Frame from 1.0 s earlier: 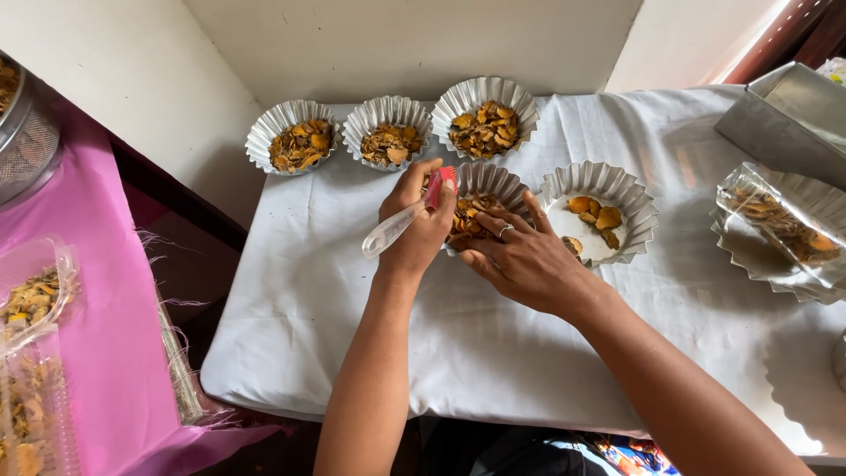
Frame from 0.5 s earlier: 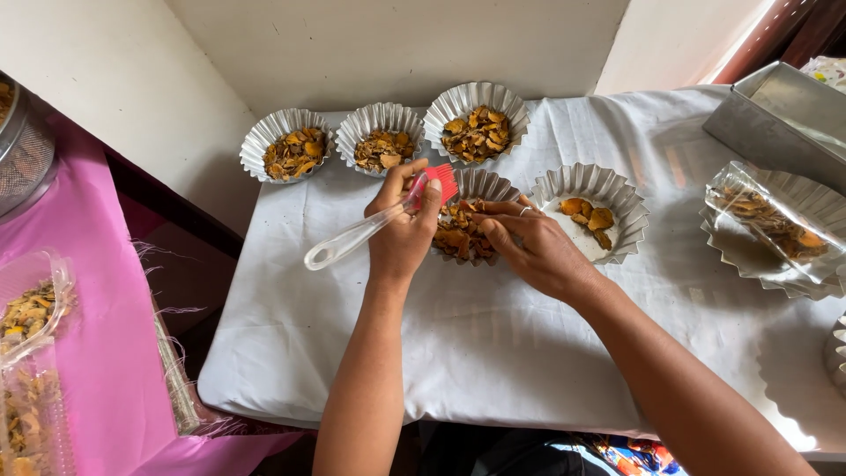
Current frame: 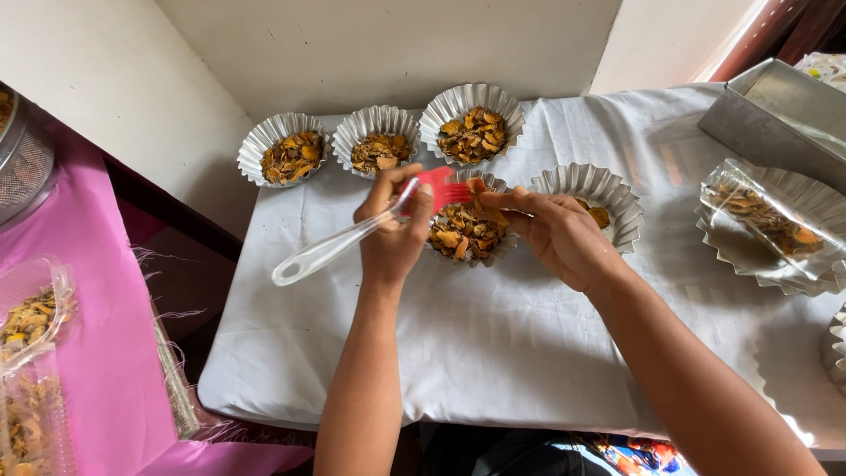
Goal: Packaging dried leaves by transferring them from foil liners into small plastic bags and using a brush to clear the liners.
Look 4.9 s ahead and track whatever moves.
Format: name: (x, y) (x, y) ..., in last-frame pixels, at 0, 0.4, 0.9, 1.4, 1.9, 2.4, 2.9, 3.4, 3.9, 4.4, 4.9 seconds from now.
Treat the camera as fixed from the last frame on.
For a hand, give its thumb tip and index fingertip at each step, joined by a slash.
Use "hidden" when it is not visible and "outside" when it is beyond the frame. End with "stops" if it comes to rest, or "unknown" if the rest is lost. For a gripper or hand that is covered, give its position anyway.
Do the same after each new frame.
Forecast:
red silicone brush with clear handle: (377, 222) (381, 226) (364, 222) (367, 222) (366, 223) (420, 250) (395, 235) (392, 238) (422, 252) (392, 237) (410, 224)
pinch of dried orange slices: (477, 193) (493, 194) (560, 196) hidden hidden hidden hidden hidden hidden hidden hidden
dried yellow-brown slice: hidden hidden hidden hidden hidden (493, 184) (570, 205) hidden hidden hidden hidden
dried orange-brown slice: hidden hidden hidden hidden hidden hidden hidden hidden (497, 192) (592, 219) hidden
left hand: (427, 188)/(421, 170) (440, 194)/(436, 175) (415, 185)/(408, 167) (417, 184)/(410, 165) (418, 184)/(411, 166) (452, 197)/(450, 176) (427, 188)/(420, 169) (421, 185)/(415, 165) (473, 206)/(471, 183) (432, 189)/(426, 168) (440, 193)/(436, 175)
right hand: (519, 188)/(489, 191) (528, 179)/(492, 178) (576, 191)/(596, 230) (474, 234)/(470, 219) (459, 216)/(461, 212) (492, 196)/(492, 199) (569, 183)/(590, 203) (474, 235)/(484, 238) (482, 186)/(479, 187) (597, 206)/(609, 225) (499, 236)/(499, 236)

